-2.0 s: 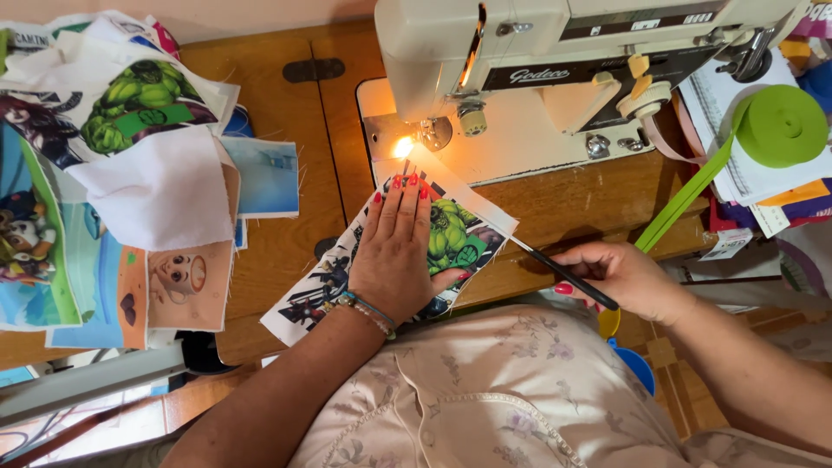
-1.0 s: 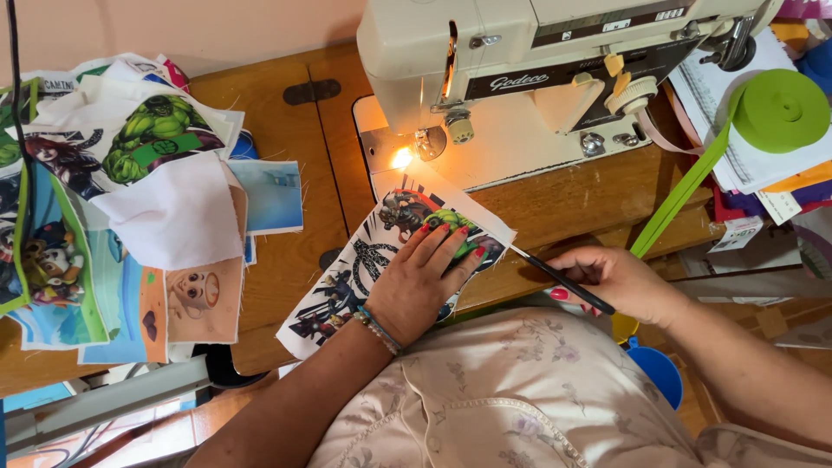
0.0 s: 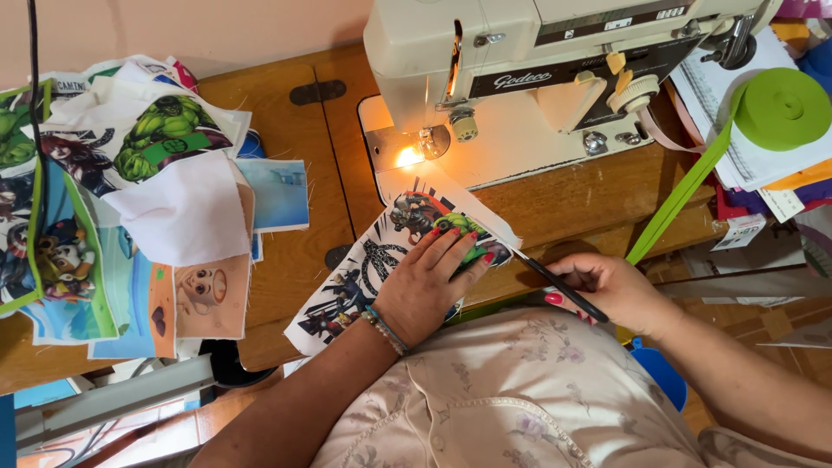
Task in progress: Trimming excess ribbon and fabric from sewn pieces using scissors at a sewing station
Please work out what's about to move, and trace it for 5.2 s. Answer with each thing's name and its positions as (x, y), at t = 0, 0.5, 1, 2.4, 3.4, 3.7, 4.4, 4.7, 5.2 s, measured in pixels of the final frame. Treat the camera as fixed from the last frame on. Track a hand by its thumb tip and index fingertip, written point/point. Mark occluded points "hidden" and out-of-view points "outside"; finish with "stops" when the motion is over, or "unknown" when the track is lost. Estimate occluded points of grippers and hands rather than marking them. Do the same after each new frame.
black-handled scissors: (542, 270) (543, 273) (538, 273) (532, 272) (528, 270) (527, 274) (526, 269) stops
left hand: (471, 271)/(488, 260) (471, 275)/(490, 263) (469, 273)/(483, 256) (472, 278)/(486, 261) (474, 285)/(489, 266) (478, 290)/(490, 268) (473, 299)/(495, 275) (472, 297)/(493, 274) (478, 291)/(490, 271)
right hand: (550, 299)/(549, 275) (548, 303)/(548, 279) (541, 302)/(541, 275) (534, 300)/(537, 277) (526, 297)/(531, 276) (525, 293)/(533, 272) (522, 291)/(528, 274) (522, 291)/(527, 274) (524, 293)/(534, 277)

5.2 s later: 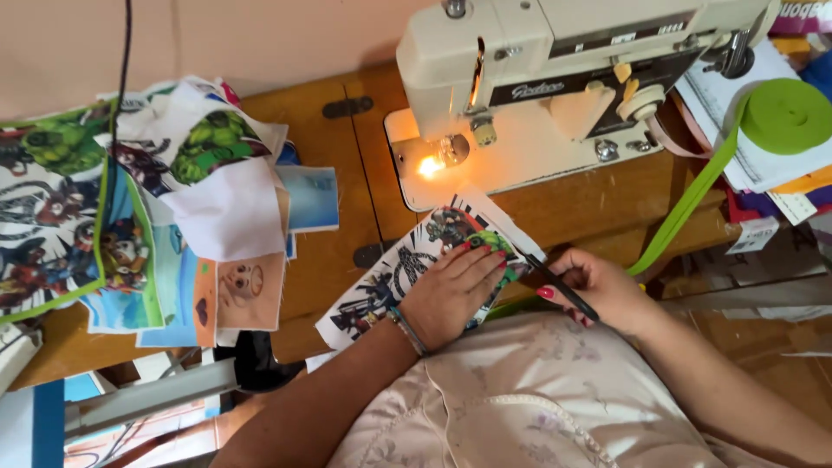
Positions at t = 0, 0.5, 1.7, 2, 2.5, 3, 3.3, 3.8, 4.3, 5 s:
black-handled scissors: (541, 268) (542, 266) (534, 263) (535, 262) (531, 261) (529, 261) (530, 261) (525, 256) stops
Avengers print fabric piece: (424, 272) (424, 267) (421, 269) (422, 269) (423, 270) (424, 273) (424, 273) (424, 274) (430, 272) (448, 279)
left hand: (497, 289)/(508, 270) (496, 286)/(505, 268) (496, 290)/(505, 274) (495, 291)/(505, 274) (496, 294)/(509, 280) (497, 299)/(507, 286) (497, 299)/(506, 289) (498, 302)/(506, 292) (484, 273)/(492, 250) (469, 216)/(473, 225)
right hand: (541, 295)/(551, 280) (543, 293)/(553, 275) (534, 288)/(543, 273) (536, 288)/(546, 273) (534, 288)/(544, 271) (528, 283)/(538, 270) (530, 285)/(540, 273) (526, 278)/(536, 267) (535, 281)/(540, 261) (539, 285)/(540, 255)

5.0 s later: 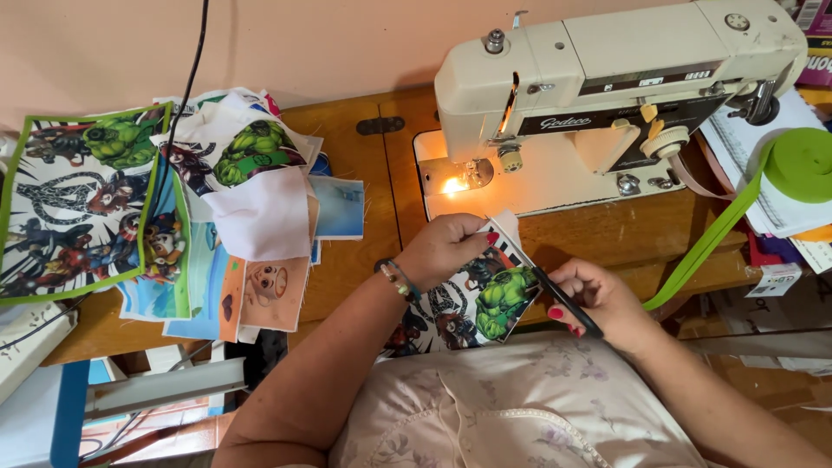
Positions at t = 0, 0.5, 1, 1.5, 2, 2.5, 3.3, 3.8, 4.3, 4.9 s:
black-handled scissors: (543, 279) (542, 277) (537, 272) (533, 274) (571, 224) (580, 202) stops
Avengers print fabric piece: (462, 296) (462, 296) (462, 302) (458, 316) (454, 300) (457, 303) (437, 270) (419, 272) stops
white fabric scrap strip: (508, 227) (505, 228) (508, 231) (496, 231) (488, 231) (489, 239) (557, 214) (493, 281) (268, 420) hidden
left hand: (486, 237)/(489, 247) (484, 237)/(490, 247) (492, 246)/(493, 258) (495, 249)/(478, 265) (451, 226)/(445, 231) (461, 238)/(456, 226) (434, 192)/(426, 187) (520, 294)/(515, 263) (281, 402)/(287, 400) (283, 362)/(278, 334)
right hand: (550, 311)/(553, 281) (549, 309)/(552, 280) (543, 305)/(546, 275) (535, 303)/(536, 278) (586, 252)/(590, 219) (517, 249)/(496, 236) (567, 221)/(565, 220) (503, 285)/(497, 280) (540, 237)/(537, 229) (543, 244)/(539, 235)

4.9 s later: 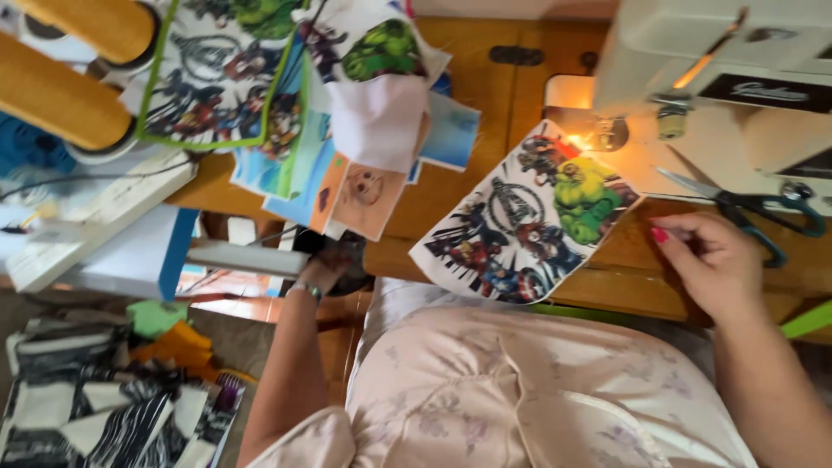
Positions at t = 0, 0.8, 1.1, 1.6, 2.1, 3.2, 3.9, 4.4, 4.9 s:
black-handled scissors: (728, 202) (728, 202) (728, 202) (728, 202) (728, 202) (723, 205) (701, 315) (684, 309) (694, 297)
Avengers print fabric piece: (524, 218) (520, 223) (520, 212) (499, 300) (472, 292) (505, 220) (509, 218) (517, 214) (517, 215)
left hand: (345, 269)/(347, 243) (464, 285)/(468, 291) (463, 292)/(474, 284) (433, 336)/(416, 329) (404, 273)/(408, 265) (562, 253)/(580, 212) (558, 261)/(578, 239) (568, 255)/(576, 240) (564, 255)/(582, 245)
right hand: (662, 231)/(662, 220) (556, 234)/(549, 225) (468, 258)/(440, 254) (455, 328)/(377, 292) (465, 286)/(476, 265) (756, 244)/(761, 213) (728, 354)/(709, 319) (713, 338)/(679, 327) (708, 332)/(688, 309)

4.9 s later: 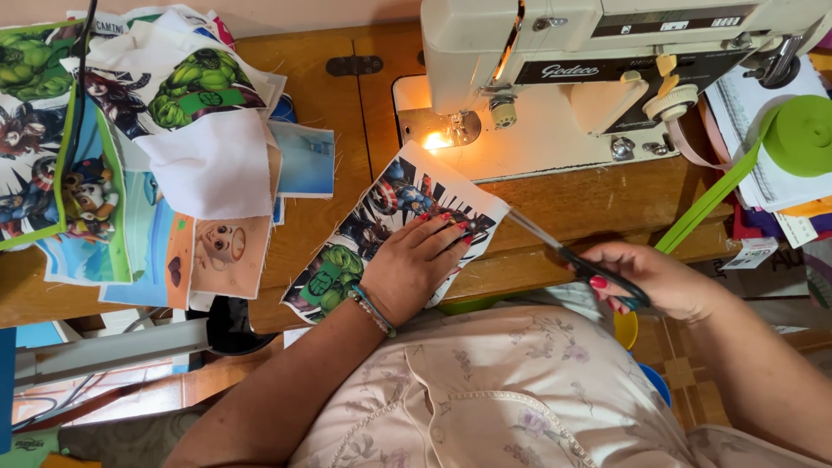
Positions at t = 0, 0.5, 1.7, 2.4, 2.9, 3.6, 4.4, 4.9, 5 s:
black-handled scissors: (575, 260) (556, 262) (548, 265) (542, 265) (544, 269) (539, 268) (528, 262) (524, 260) (521, 258)
left hand: (454, 258)/(467, 244) (450, 260)/(475, 252) (462, 261)/(480, 253) (467, 266)/(486, 255) (469, 267)/(481, 252) (470, 269)/(483, 257) stops
right hand: (591, 290)/(573, 272) (575, 295)/(555, 276) (561, 293)/(553, 273) (551, 294)/(545, 275) (554, 301)/(549, 281) (542, 298)/(541, 279) (528, 287)/(530, 266) (523, 285)/(526, 267) (521, 283)/(525, 265)

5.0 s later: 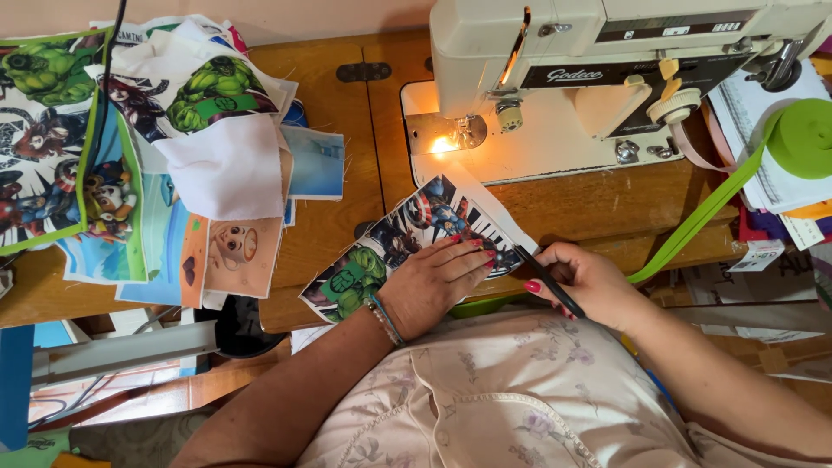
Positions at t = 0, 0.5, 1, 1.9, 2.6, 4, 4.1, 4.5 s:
black-handled scissors: (529, 260) (532, 260) (525, 256) (521, 251) (522, 249) (511, 245) (508, 242) (504, 241)
Avengers print fabric piece: (413, 247) (413, 248) (412, 249) (412, 251) (416, 260) (415, 267) stops
left hand: (477, 278)/(491, 266) (478, 276)/(490, 265) (479, 279)/(491, 268) (476, 284)/(491, 271) (472, 263)/(478, 239) (449, 209)/(440, 217) stops
right hand: (528, 287)/(531, 269) (531, 286)/(535, 264) (522, 283)/(530, 262) (520, 276)/(529, 258) (521, 273)/(528, 256) (519, 277)/(519, 248) (516, 273)/(515, 243) (509, 271)/(511, 243)

